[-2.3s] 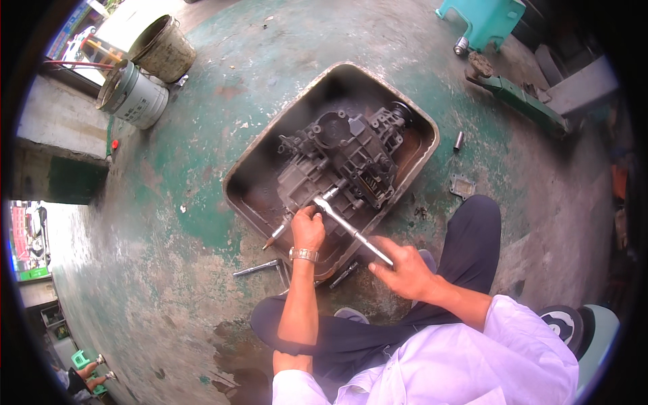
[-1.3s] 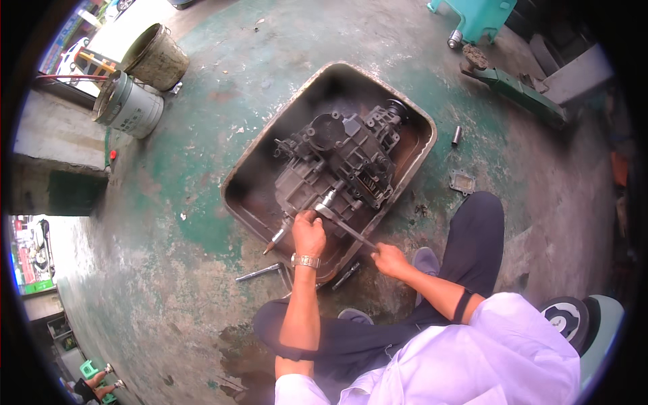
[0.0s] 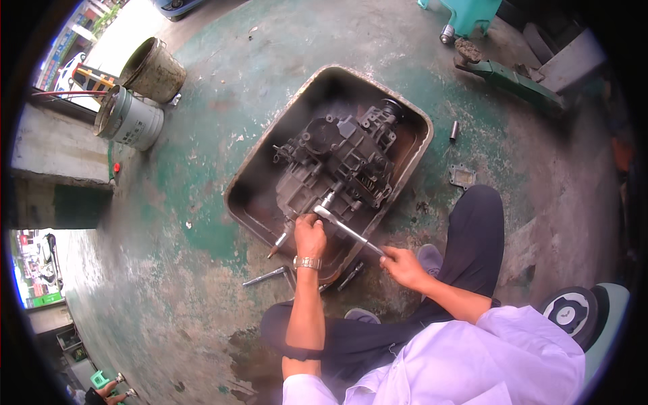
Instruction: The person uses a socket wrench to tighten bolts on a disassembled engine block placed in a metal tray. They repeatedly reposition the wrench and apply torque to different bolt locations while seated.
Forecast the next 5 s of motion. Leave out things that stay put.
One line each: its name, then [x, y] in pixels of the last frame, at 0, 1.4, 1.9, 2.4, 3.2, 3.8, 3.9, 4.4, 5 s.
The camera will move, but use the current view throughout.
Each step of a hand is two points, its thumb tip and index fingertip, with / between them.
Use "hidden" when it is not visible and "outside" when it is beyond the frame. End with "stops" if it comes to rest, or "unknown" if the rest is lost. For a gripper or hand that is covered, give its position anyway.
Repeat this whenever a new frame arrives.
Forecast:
chrome ratchet socket wrench: [350, 232] [351, 234] [347, 235] [303, 185] [345, 237] [319, 203] [338, 219] [339, 233] [303, 190]
right hand: [380, 258]/[379, 248] [380, 261]/[377, 251] [371, 269]/[371, 251] [277, 164]/[294, 168] [369, 275]/[372, 266] [311, 192]/[318, 190] [361, 231]/[361, 227] [360, 263]/[363, 260] [270, 158]/[286, 162]

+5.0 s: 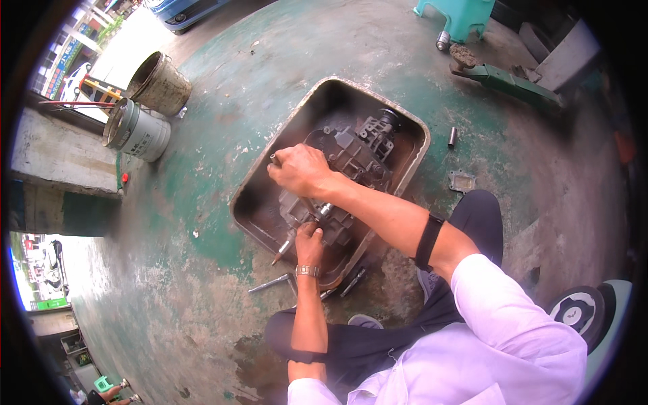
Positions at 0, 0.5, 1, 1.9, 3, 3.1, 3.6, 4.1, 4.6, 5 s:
chrome ratchet socket wrench: [303, 198] [355, 239] [346, 243] [352, 241] [323, 208] [343, 226] [346, 241] [303, 195] [356, 238] [351, 238]
left hand: [320, 229]/[319, 225] [324, 232]/[322, 228] [322, 229]/[319, 224] [320, 228]/[320, 226] [324, 224]/[323, 225] [324, 224]/[323, 224] [321, 220]/[321, 222] [321, 213]/[324, 220] stops
right hand: [271, 169]/[287, 172] [383, 262]/[383, 253] [372, 279]/[374, 267] [380, 266]/[380, 257] [316, 201]/[323, 201] [360, 231]/[358, 225] [362, 273]/[368, 272] [282, 166]/[300, 169] [383, 261]/[381, 252] [370, 267]/[369, 250]

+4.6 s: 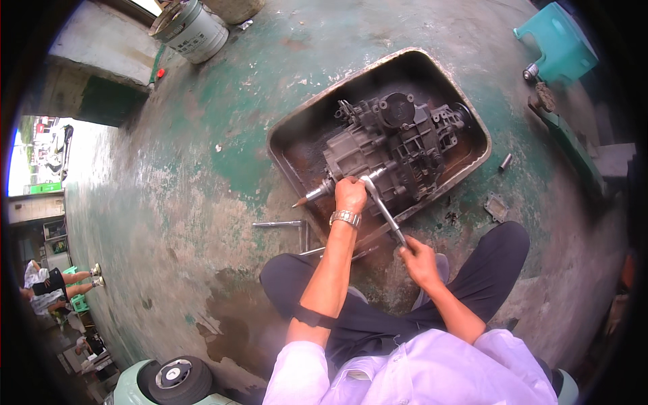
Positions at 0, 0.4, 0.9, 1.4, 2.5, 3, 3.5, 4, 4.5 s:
chrome ratchet socket wrench: [386, 214] [385, 212] [372, 155] [376, 214] [388, 219] [389, 207] [403, 210] [421, 231] [443, 251]
left hand: [362, 180]/[360, 183] [362, 176]/[361, 180] [357, 171]/[362, 174] [362, 177]/[360, 175] [360, 179]/[353, 176] [353, 171]/[353, 172] [346, 179]/[349, 174] [371, 178]/[366, 168] [373, 174]/[373, 166]
right hand: [402, 247]/[403, 237] [393, 248]/[397, 231] [349, 129]/[362, 140] [377, 242]/[381, 244] [403, 251]/[400, 239] [383, 214]/[387, 225] [410, 227]/[402, 216] [444, 249]/[435, 240] [455, 271]/[448, 261]

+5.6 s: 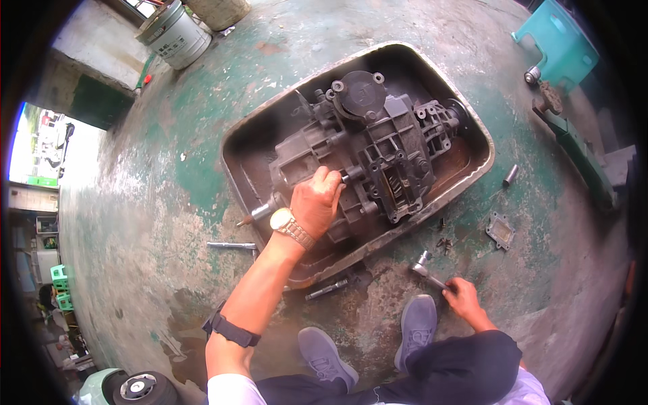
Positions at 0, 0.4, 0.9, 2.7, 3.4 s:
right hand: [445, 293]/[449, 286] [437, 277]/[440, 268] [429, 277]/[431, 270] [363, 177]/[363, 167] [372, 168]/[361, 165]

